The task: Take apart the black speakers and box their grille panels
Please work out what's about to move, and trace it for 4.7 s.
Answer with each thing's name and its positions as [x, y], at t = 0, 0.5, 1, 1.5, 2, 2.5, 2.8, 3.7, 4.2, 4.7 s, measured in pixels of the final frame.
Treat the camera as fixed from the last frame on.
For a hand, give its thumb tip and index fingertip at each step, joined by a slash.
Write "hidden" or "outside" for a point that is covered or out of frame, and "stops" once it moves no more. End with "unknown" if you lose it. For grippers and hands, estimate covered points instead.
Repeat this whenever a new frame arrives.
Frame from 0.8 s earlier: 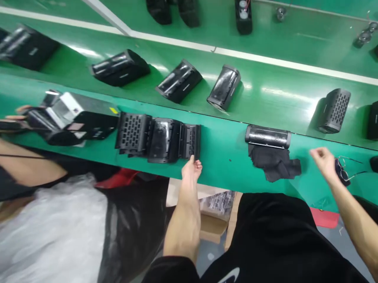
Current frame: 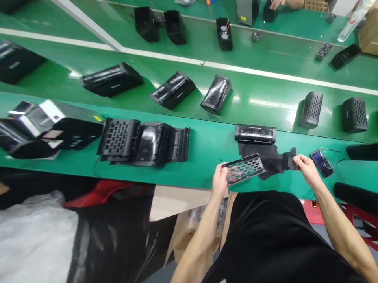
black speaker body: [363, 152] [363, 152] [363, 152] [363, 152] [363, 152] [363, 152] [363, 152] [363, 152] [375, 149] hidden
black perforated grille panel: [243, 169] [256, 171] [270, 173] [272, 172] [273, 171] [275, 170] [276, 169] [276, 170] [270, 150] [264, 147]
black fabric sheet: [281, 162] [270, 167] [269, 172] [272, 172] [272, 172] [274, 171] [275, 170] [273, 173] [264, 156] [259, 150]
right hand: [292, 157]/[295, 164] [284, 162]/[288, 160] [283, 171]/[283, 171] [285, 168]/[288, 175] [287, 165]/[290, 174] [293, 165]/[290, 171] [294, 165]/[292, 169] [290, 160]/[287, 166] [365, 145]/outside unknown

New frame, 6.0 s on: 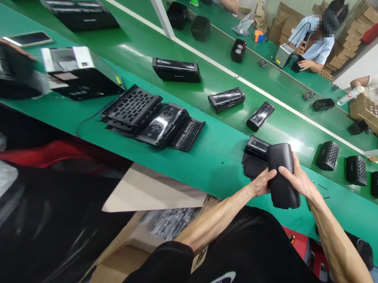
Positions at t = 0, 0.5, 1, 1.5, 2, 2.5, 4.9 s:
black speaker body: [283, 175] [287, 166] [295, 184] [297, 184] [299, 194] [288, 204] [283, 197]
left hand: [275, 172]/[283, 166] [281, 167]/[277, 161] [269, 179]/[277, 151] [270, 177]/[268, 159] [280, 192]/[280, 166] [267, 205]/[262, 182] [268, 185]/[264, 176]
right hand: [278, 166]/[292, 151] [281, 191]/[302, 172] [297, 207]/[297, 185] [303, 201]/[309, 181] [293, 216]/[296, 180] [292, 222]/[295, 205] [296, 207]/[290, 199]

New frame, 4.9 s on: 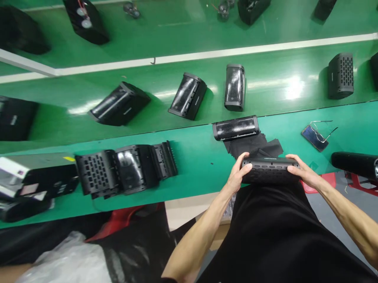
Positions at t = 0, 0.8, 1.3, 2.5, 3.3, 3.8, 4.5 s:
black speaker body: [270, 169] [282, 89] [301, 81] stops
black perforated grille panel: [270, 175] [286, 121] [298, 81] stops
black perforated grille panel: [165, 160] [165, 160] [164, 163] [246, 170] [257, 168] [257, 166] [254, 162]
black fabric sheet: [269, 149] [269, 149] [268, 152] [257, 159] [259, 166] [259, 164] [257, 161]
left hand: [251, 165]/[249, 153] [163, 175]/[172, 182] [168, 175]/[169, 181] [239, 168]/[240, 164] [244, 170]/[243, 160] [244, 167]/[244, 157] [235, 163]/[239, 156]
right hand: [289, 169]/[286, 159] [299, 88]/[292, 90] [277, 138]/[283, 139] [252, 170]/[256, 172] [271, 160]/[278, 161] [270, 156]/[280, 159] [270, 150]/[276, 154]

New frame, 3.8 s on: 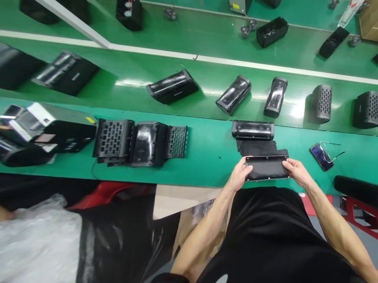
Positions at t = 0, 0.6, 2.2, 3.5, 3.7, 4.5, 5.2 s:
black speaker body: [276, 97] [276, 97] [304, 124] [264, 149] [272, 142] [284, 140] [278, 173]
black perforated grille panel: [267, 168] [266, 163] [254, 149] hidden hidden hidden hidden
black fabric sheet: [267, 168] [266, 164] [256, 150] hidden hidden hidden hidden
left hand: [255, 166]/[254, 158] [249, 160]/[251, 155] [240, 148]/[265, 140] [262, 153]/[264, 136] [256, 144]/[258, 128] [261, 150]/[265, 131] [259, 176]/[255, 153]
right hand: [282, 161]/[287, 167] [283, 155]/[285, 161] [315, 141]/[305, 124] [278, 169]/[309, 133] [281, 163]/[308, 139] [281, 168]/[299, 130] [292, 189]/[297, 167]

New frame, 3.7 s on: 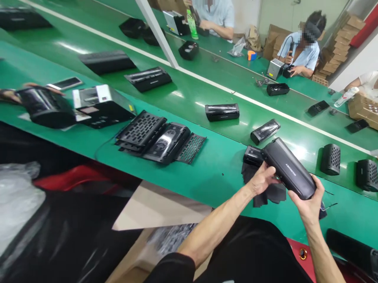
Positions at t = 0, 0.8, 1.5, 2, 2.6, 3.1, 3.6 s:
black speaker body: [288, 169] [293, 172] [280, 204] [277, 210] [275, 210] [274, 208] [276, 198]
left hand: [275, 168]/[274, 157] [275, 175]/[277, 162] [267, 200]/[263, 179] [266, 209]/[262, 186] [265, 208]/[261, 186] [266, 203]/[261, 184] [271, 183]/[265, 174]
right hand: [290, 191]/[313, 177] [288, 197]/[307, 167] [293, 222]/[298, 203] [293, 227]/[295, 204] [293, 225]/[294, 205] [290, 218]/[293, 200] [297, 201]/[294, 193]

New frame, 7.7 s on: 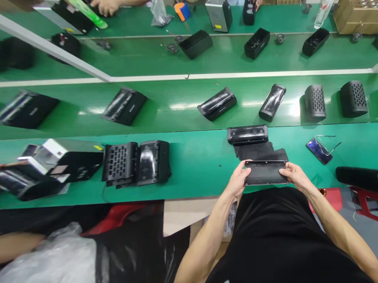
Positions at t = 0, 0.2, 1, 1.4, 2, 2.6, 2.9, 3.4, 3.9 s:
black speaker body: [272, 102] [272, 102] [272, 102] [272, 102] [280, 100] [310, 89] [293, 127] [265, 151] [271, 153]
black perforated grille panel: [266, 173] [266, 172] [266, 169] [265, 164] [245, 148] [245, 146] [254, 151] [253, 160] [259, 160]
black fabric sheet: [266, 173] [266, 173] [266, 169] [265, 164] [245, 148] [245, 146] [254, 151] hidden hidden
left hand: [254, 168]/[252, 162] [253, 167]/[252, 162] [253, 164]/[252, 159] [244, 157]/[251, 155] [235, 139]/[256, 147] [230, 139]/[256, 139] [240, 150]/[261, 143] [249, 159]/[260, 145] [255, 158]/[266, 146]
right hand: [279, 170]/[285, 171] [280, 167]/[286, 170] [280, 164]/[285, 166] [281, 156]/[284, 160] [276, 105]/[283, 108] [328, 100]/[310, 100] [303, 134]/[292, 125] [267, 166]/[279, 131] [271, 168]/[285, 134]

